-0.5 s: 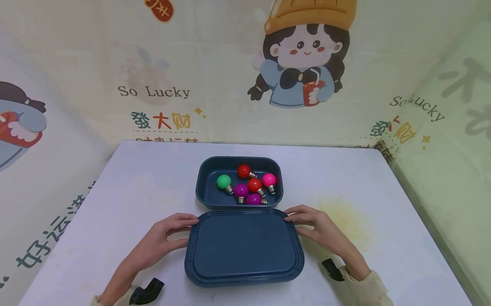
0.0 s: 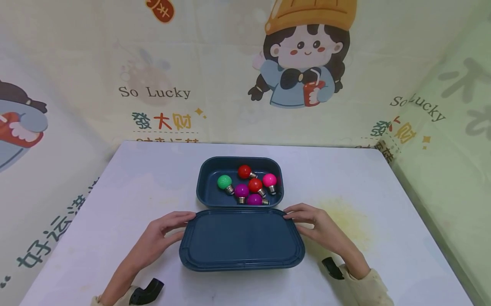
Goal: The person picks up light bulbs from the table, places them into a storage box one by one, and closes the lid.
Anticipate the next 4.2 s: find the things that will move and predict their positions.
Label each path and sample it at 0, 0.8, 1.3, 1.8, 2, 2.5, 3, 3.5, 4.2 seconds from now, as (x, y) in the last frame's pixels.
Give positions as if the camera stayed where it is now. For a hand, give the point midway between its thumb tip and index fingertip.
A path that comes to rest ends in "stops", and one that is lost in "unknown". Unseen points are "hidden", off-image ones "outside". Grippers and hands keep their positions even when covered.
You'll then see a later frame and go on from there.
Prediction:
dark blue plastic lid: (242, 239) (240, 215) (239, 205) (239, 196) (239, 194) (239, 187) (238, 183) (239, 180) (239, 177)
left hand: (190, 226) (188, 219) (187, 215) (187, 207) (188, 204) (190, 197) (190, 192) (191, 187) (193, 181)
right hand: (289, 226) (286, 222) (286, 213) (286, 208) (285, 204) (283, 196) (283, 192) (283, 188) (282, 184)

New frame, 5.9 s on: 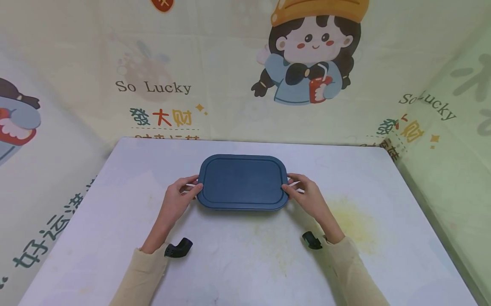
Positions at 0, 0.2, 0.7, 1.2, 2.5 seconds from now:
left hand: (199, 181) (199, 178) (201, 171) (203, 166) (200, 163)
right hand: (285, 183) (285, 180) (282, 170) (280, 167) (284, 164)

